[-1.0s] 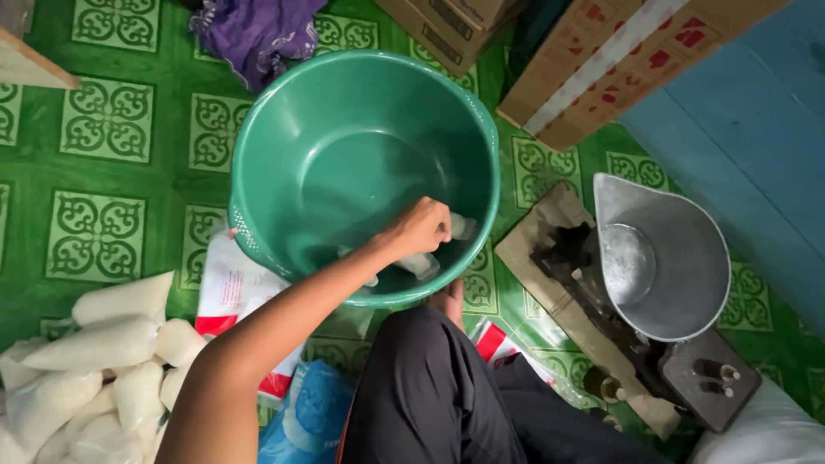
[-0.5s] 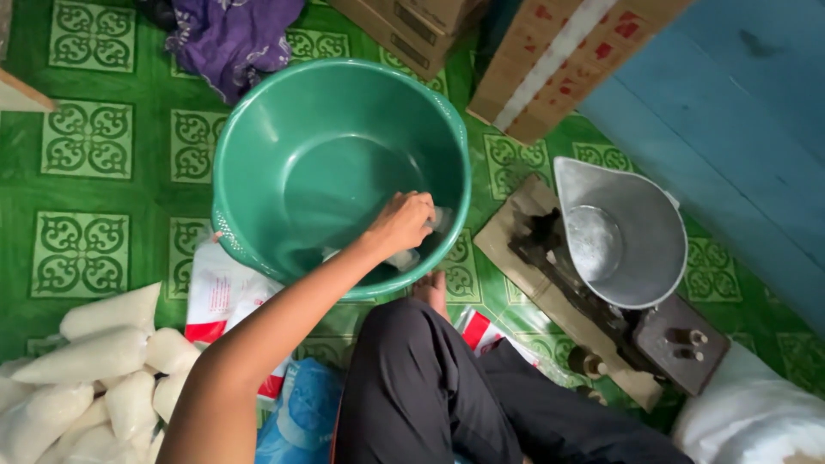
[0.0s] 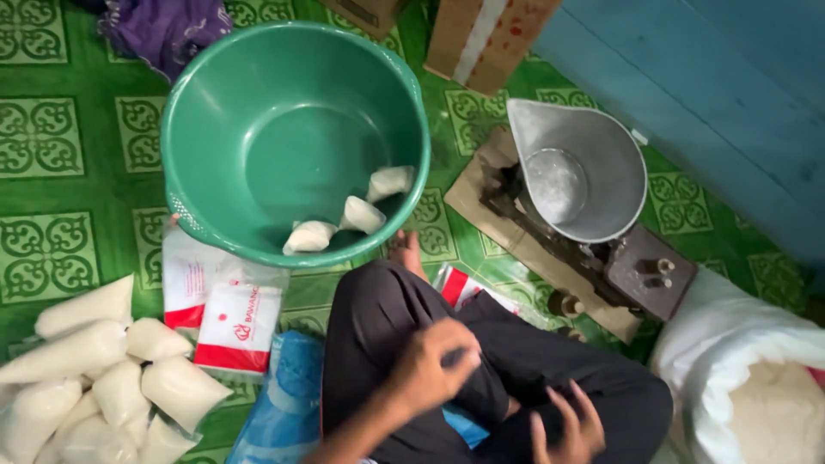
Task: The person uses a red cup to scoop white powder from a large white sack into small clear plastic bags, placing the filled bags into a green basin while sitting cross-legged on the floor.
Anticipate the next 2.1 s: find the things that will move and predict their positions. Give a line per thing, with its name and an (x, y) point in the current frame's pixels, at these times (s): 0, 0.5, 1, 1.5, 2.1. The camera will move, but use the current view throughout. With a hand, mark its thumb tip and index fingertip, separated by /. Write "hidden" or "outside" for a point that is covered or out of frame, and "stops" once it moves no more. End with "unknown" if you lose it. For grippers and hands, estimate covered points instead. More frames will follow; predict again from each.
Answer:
pack of clear plastic bags with red and white label: (480, 294) (488, 307) (492, 316) (547, 441) outside
left hand: (477, 353)/(476, 354) (493, 450)/(493, 448) (489, 451)/(492, 452) outside/(498, 417) outside
right hand: (532, 394)/(540, 375) (465, 299)/(475, 281) (475, 304)/(475, 302) (551, 439)/(545, 420) outside

